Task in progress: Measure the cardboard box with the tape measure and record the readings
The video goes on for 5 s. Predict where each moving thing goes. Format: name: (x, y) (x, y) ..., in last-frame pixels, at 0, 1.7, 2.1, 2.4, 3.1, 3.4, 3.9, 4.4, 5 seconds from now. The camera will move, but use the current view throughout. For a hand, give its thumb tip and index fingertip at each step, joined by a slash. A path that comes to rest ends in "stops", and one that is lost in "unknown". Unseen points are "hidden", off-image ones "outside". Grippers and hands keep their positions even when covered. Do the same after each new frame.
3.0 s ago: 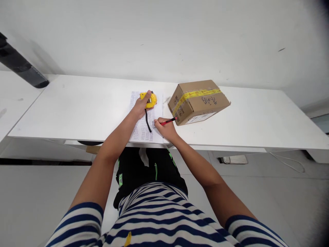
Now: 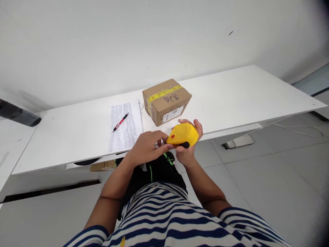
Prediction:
yellow tape measure: (183, 135) (221, 91) (184, 109) (181, 103) (179, 107) (180, 117) (192, 115) (232, 123) (223, 126)
cardboard box with yellow tape: (167, 102) (167, 102) (167, 102) (167, 102) (167, 102) (167, 102) (167, 102) (154, 102) (170, 116)
left hand: (174, 146)/(169, 145) (147, 78)/(147, 92) (160, 74)/(156, 80) (160, 78)/(155, 87) unknown

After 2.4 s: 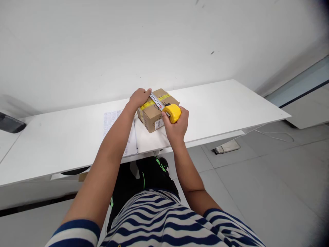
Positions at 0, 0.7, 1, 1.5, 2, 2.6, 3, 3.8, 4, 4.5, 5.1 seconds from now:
yellow tape measure: (172, 113) (170, 117) (171, 126) (181, 125) (216, 133) (207, 137) (177, 156) (191, 105) (192, 106) (193, 107) (191, 105)
cardboard box with yellow tape: (156, 110) (156, 110) (156, 110) (156, 110) (147, 111) (161, 125) stops
right hand: (163, 113)/(175, 107) (161, 119)/(171, 112) (163, 126)/(172, 122) (169, 126)/(183, 122) (208, 129)/(217, 128) (206, 144)/(208, 128) (168, 166)/(178, 149) (188, 110)/(197, 97) (190, 110)/(199, 97) (189, 112)/(199, 99) (188, 113)/(199, 99)

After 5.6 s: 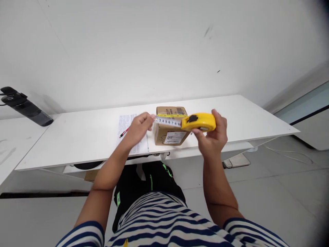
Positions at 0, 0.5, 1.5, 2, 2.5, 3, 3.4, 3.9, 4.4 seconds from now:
yellow tape measure: (199, 122) (157, 160) (124, 138) (138, 120) stops
red and black pen: (125, 132) (125, 132) (127, 124) (148, 133) stops
left hand: (156, 114)/(152, 125) (151, 158)/(153, 161) (119, 130)/(120, 140) (137, 115)/(135, 121) stops
right hand: (187, 129)/(208, 111) (152, 165)/(157, 151) (138, 122)/(136, 122) (140, 128)/(140, 134) (136, 134)/(145, 138) stops

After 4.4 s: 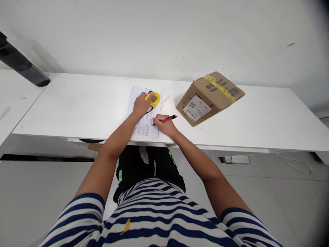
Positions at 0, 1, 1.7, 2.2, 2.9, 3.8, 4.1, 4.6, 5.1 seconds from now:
yellow tape measure: (153, 99) (148, 89) (209, 156) (227, 153) (258, 152) (307, 111) (249, 99) (296, 149) (204, 117)
red and black pen: (165, 120) (153, 121) (158, 118) stops
cardboard box with yellow tape: (209, 98) (209, 98) (209, 98) (204, 96) (208, 110) stops
left hand: (153, 93)/(148, 100) (149, 86)/(145, 87) (211, 161)/(224, 127) (210, 101)/(208, 90) (209, 129)/(214, 106) (180, 82)/(164, 95) (194, 92)/(174, 102) (212, 58)/(194, 70) (206, 81)/(193, 84)
right hand: (152, 119)/(160, 124) (155, 115)/(153, 107) (196, 159)/(206, 146) (222, 158)/(223, 152) (246, 161)/(252, 147) (291, 117)/(308, 101) (246, 105)/(257, 88) (269, 145)/outside (197, 123)/(220, 115)

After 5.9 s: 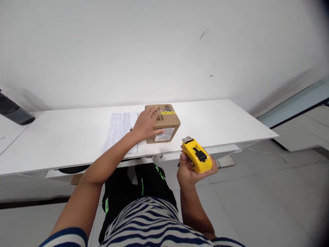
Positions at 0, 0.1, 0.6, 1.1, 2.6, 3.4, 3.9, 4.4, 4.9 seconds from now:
yellow tape measure: (197, 155) (202, 154) (181, 142) (178, 150) (205, 124) (111, 130) (125, 118) stops
red and black pen: (131, 135) (131, 135) (131, 135) (131, 135) hidden (130, 141) (143, 143) stops
cardboard box with yellow tape: (162, 123) (155, 121) (167, 131) (169, 125) stops
left hand: (165, 131)/(162, 116) (156, 130)/(152, 113) (154, 144)/(146, 133) (165, 150)/(155, 159) (149, 121)/(142, 128) (113, 128)/(110, 126) (133, 123)/(123, 115) (133, 124)/(123, 114) (133, 125)/(124, 115)
right hand: (179, 154)/(204, 155) (188, 152)/(211, 153) (191, 142)/(184, 137) (177, 161)/(177, 140) (201, 127)/(212, 115) (134, 136)/(129, 131) (146, 136)/(138, 136) (136, 139)/(136, 144) (134, 143)/(140, 148)

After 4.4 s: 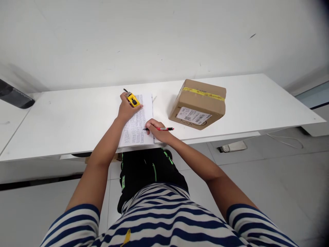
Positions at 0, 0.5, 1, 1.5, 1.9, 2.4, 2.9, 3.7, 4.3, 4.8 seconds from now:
yellow tape measure: (133, 100) (134, 101) (133, 100) (133, 100) (133, 100) (134, 100) (134, 101) (135, 101) (192, 115) (229, 131)
red and black pen: (159, 129) (157, 130) (158, 130) (158, 129) (160, 129) (159, 129) (160, 128) (145, 125) (148, 121) (151, 117)
left hand: (141, 107)/(129, 94) (142, 108)/(130, 95) (142, 107)/(130, 95) (142, 107)/(129, 94) (141, 107)/(130, 94) (141, 107)/(130, 94) (141, 107)/(130, 94) (141, 108)/(130, 95) (217, 144)/(186, 100) (253, 132)/(219, 123)
right hand: (147, 124)/(146, 130) (144, 128)/(151, 134) (145, 128)/(152, 134) (146, 127)/(154, 133) (147, 127)/(155, 132) (147, 127)/(156, 132) (148, 127)/(157, 132) (151, 124)/(149, 113) (168, 123)/(192, 106) (213, 130)/(228, 119)

